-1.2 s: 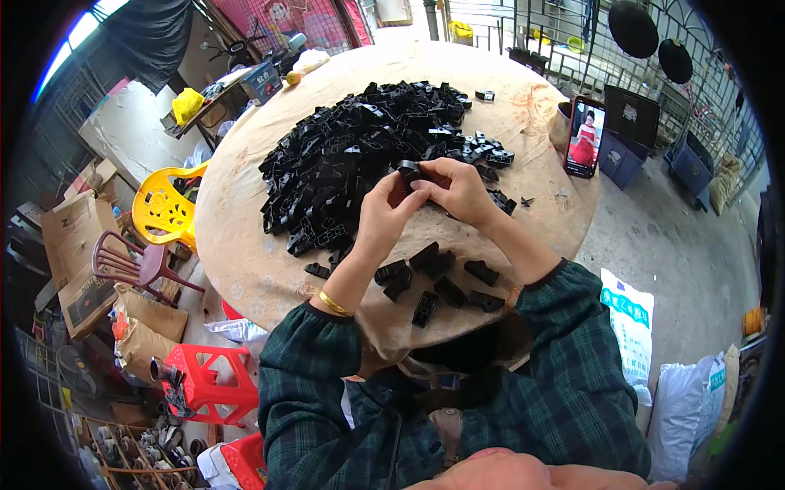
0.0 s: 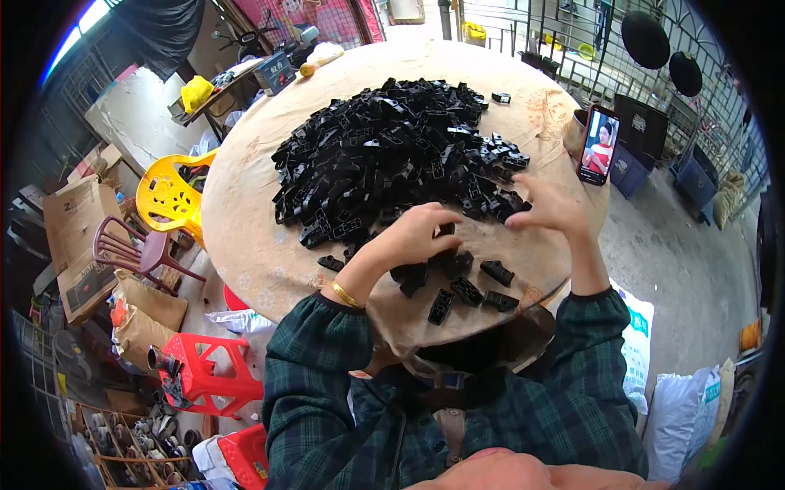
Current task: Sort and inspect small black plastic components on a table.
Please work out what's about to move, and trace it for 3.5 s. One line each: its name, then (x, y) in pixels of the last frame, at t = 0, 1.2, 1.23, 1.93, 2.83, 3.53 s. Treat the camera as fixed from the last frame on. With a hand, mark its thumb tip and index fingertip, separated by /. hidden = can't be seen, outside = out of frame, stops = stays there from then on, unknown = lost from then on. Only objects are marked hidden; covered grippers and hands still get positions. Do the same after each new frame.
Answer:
small black plastic component: (446, 230) (447, 248) stops
left hand: (454, 234)/(457, 218) (428, 193)/(432, 187) (426, 189)/(433, 184) (421, 186)/(425, 175) (417, 173)/(413, 158) (448, 208)/(448, 192)
right hand: (507, 214)/(515, 176) (456, 154)/(451, 150) (449, 158)/(443, 153) (429, 180)/(422, 162) (435, 173)/(432, 145) (460, 176)/(462, 162)

